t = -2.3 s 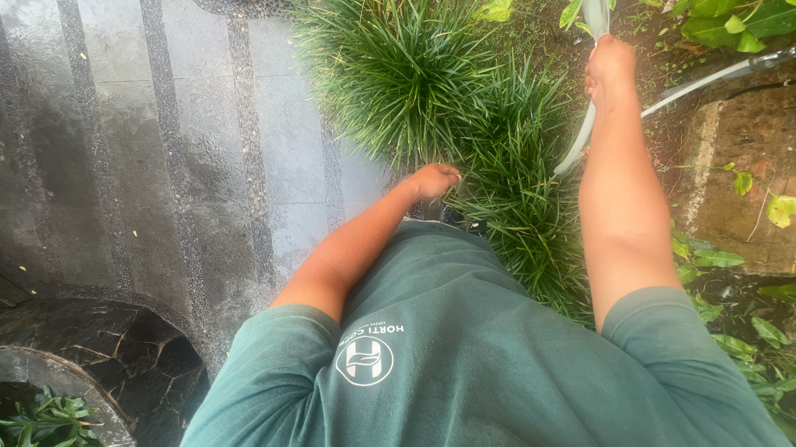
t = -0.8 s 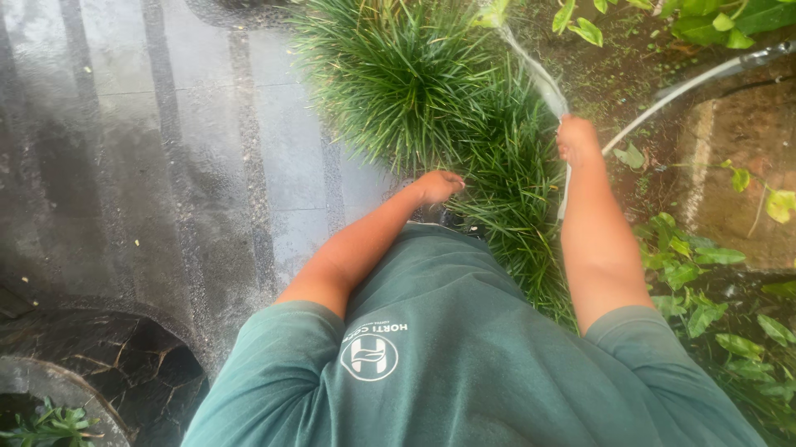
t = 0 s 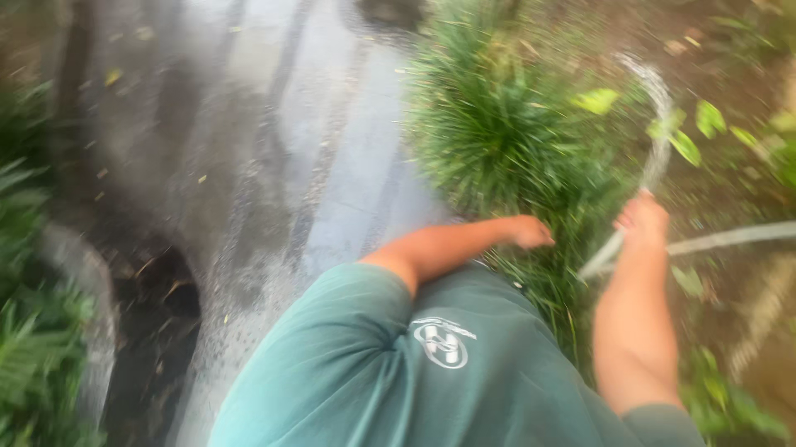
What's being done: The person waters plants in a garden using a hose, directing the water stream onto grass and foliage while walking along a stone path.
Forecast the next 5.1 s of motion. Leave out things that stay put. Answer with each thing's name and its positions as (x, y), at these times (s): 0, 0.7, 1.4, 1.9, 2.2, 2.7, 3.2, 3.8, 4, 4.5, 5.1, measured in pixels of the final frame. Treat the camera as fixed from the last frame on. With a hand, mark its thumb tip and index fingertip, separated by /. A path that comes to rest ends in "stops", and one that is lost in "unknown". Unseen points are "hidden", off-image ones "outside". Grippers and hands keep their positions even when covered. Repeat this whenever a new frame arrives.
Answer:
white garden hose: (602, 257) (626, 246) (621, 281) (626, 261) (623, 287) (663, 277) (648, 267) (642, 304) (644, 317) (646, 301) (659, 297)
left hand: (551, 244)/(547, 244) (548, 260)/(546, 256) (556, 269)/(561, 267) (556, 260)/(563, 262) (590, 269)/(587, 269) (706, 334)/(712, 338) (659, 375)/(643, 369) (653, 422)/(637, 411) (656, 432)/(638, 418) (664, 413)/(640, 397) (678, 417)/(652, 403)
right hand: (646, 186)/(637, 201) (681, 207)/(670, 208) (680, 234)/(664, 240) (695, 251)/(682, 247) (718, 313)/(703, 304) (705, 332)/(711, 328) (648, 384)/(653, 378) (638, 416)/(637, 400) (644, 430)/(648, 414) (650, 414)/(651, 398) (667, 423)/(678, 417)

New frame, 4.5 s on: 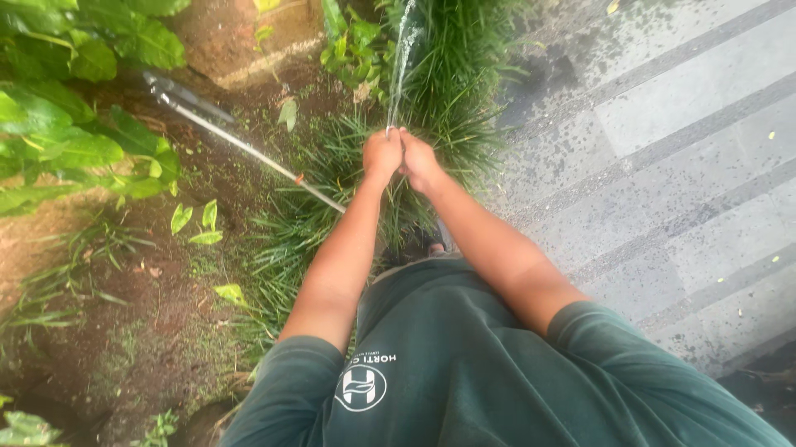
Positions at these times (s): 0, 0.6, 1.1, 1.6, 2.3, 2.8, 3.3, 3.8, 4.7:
white garden hose: (333, 205) (324, 204) (318, 199) (318, 196) (321, 210) (325, 216) (325, 218) (325, 216) (380, 200)
left hand: (393, 128)/(398, 142) (387, 124)/(393, 137) (399, 114)/(407, 128) (401, 108)/(410, 128) (407, 138)/(414, 158) (408, 147)/(415, 166) (408, 147)/(414, 166) (406, 144)/(417, 158) (422, 113)/(425, 131)
right hand: (402, 131)/(391, 139) (397, 127)/(387, 121) (407, 118)/(399, 113) (409, 111)/(398, 112) (414, 140)/(403, 142) (415, 148)/(404, 150) (414, 150)/(402, 153) (414, 146)/(401, 149) (419, 116)/(416, 117)

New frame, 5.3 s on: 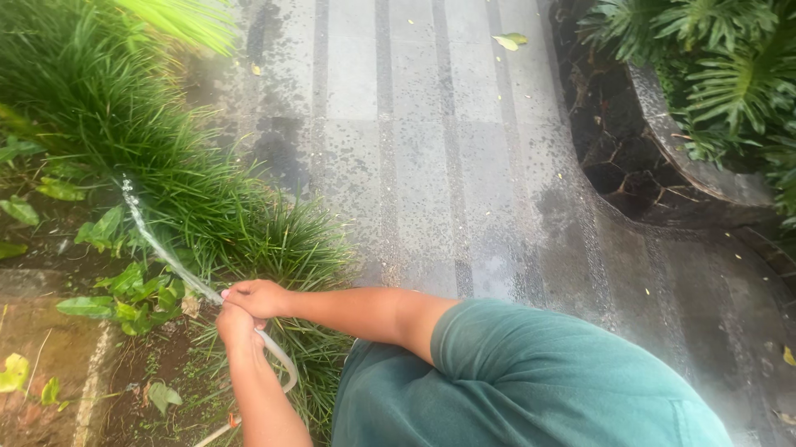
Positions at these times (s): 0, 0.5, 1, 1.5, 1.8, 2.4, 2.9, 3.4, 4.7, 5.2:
white garden hose: (289, 365) (292, 367) (289, 362) (279, 362) (278, 361) (279, 358) (244, 411) (235, 409) (258, 351) (248, 336)
left hand: (231, 290)/(247, 294) (240, 288)/(257, 291) (235, 283)/(252, 287) (217, 286)/(230, 288) (214, 285)/(227, 288) (218, 278)/(238, 281) (218, 287)/(241, 286) (209, 289)/(223, 276) (189, 271)/(204, 280) (165, 286)/(185, 280)
right hand: (223, 296)/(226, 306) (240, 288)/(240, 295) (232, 289)/(232, 296) (207, 295)/(209, 303) (203, 293)/(206, 299) (216, 285)/(218, 289) (221, 287)/(222, 300) (215, 276)/(212, 292) (298, 239)/(299, 258) (224, 281)/(229, 314)

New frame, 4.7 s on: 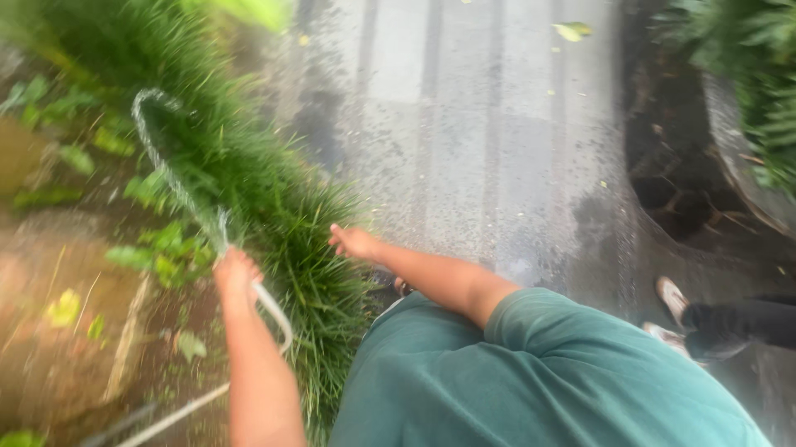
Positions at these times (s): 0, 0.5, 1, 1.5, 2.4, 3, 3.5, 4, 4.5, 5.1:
white garden hose: (286, 330) (279, 316) (278, 320) (255, 381) (286, 399) (275, 382) (275, 383) (281, 388) (310, 403) (313, 403)
left hand: (229, 246)/(242, 257) (208, 261)/(226, 257) (213, 263)/(233, 260) (221, 264)/(237, 267) (293, 265)/(300, 269) (272, 252)/(281, 259) (270, 252)/(279, 260) (272, 263)/(282, 271) (232, 391)/(244, 389) (243, 428)/(254, 422)
right hand: (333, 226)/(331, 243) (261, 261)/(262, 291) (255, 282)/(268, 304) (259, 287)/(270, 308) (297, 294)/(296, 321) (289, 281)/(288, 304) (290, 281)/(291, 304) (289, 293)/(294, 314) (266, 384)/(289, 393) (184, 431)/(195, 423)

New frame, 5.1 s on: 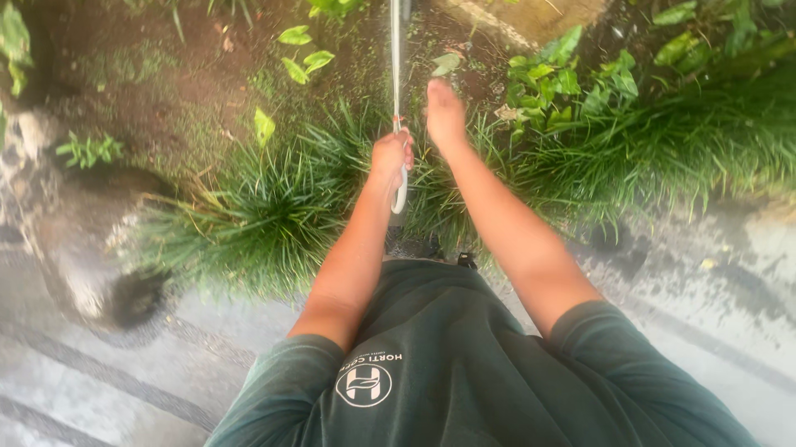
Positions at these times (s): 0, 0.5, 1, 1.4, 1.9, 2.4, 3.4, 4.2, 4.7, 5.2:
white garden hose: (400, 196) (446, 176) (454, 198) (435, 206) (422, 206) (403, 188) (433, 192) (445, 198) (419, 192) (430, 224)
left hand: (407, 131)/(408, 142) (441, 106)/(447, 116) (449, 134)/(452, 140) (432, 150)/(433, 155) (423, 155)/(424, 160) (382, 154)/(387, 159) (361, 191)/(370, 194) (365, 207)/(373, 209) (346, 256)/(355, 249) (360, 341)/(362, 327)
right hand: (430, 83)/(427, 88) (451, 158)/(441, 182) (458, 177)/(453, 200) (437, 189)/(431, 210) (425, 193)/(419, 215) (400, 193)/(402, 215) (400, 212)/(417, 229) (403, 225)/(422, 238) (385, 227)/(410, 223) (380, 288)/(396, 266)

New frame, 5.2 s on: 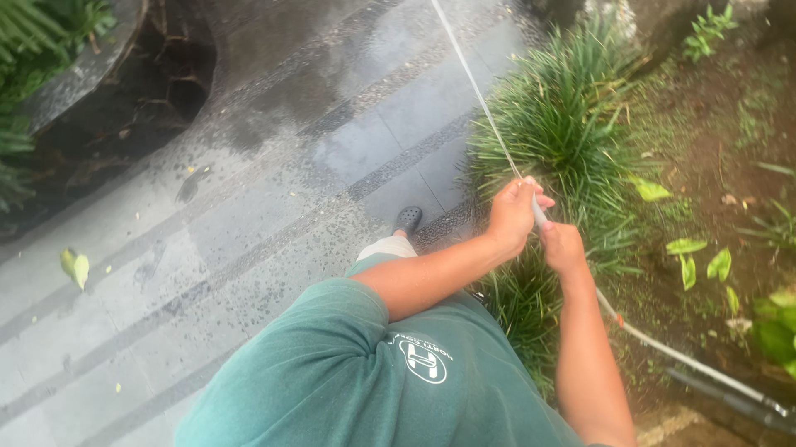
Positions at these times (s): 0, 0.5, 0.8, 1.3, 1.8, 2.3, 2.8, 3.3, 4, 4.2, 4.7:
white garden hose: (606, 304) (589, 308) (590, 311) (593, 314) (598, 316) (585, 315) (591, 325) (576, 320) (598, 340) (503, 261) (474, 293)
left hand: (529, 181)/(539, 189) (514, 173)/(523, 184) (518, 172)/(527, 184) (521, 174)/(529, 185) (520, 171)/(528, 181) (515, 180)/(523, 191) (513, 178)/(520, 189) (501, 192)/(510, 203) (498, 205)/(510, 214) (479, 228)/(491, 233) (444, 265)/(456, 270)
right hand: (549, 222)/(547, 246) (531, 216)/(528, 242) (533, 216)/(527, 241) (534, 217)/(531, 242) (534, 214)/(531, 238) (528, 224)/(525, 247) (526, 219)/(522, 241) (515, 234)/(514, 253) (518, 244)/(518, 264) (507, 260)/(511, 282) (479, 292)/(493, 315)

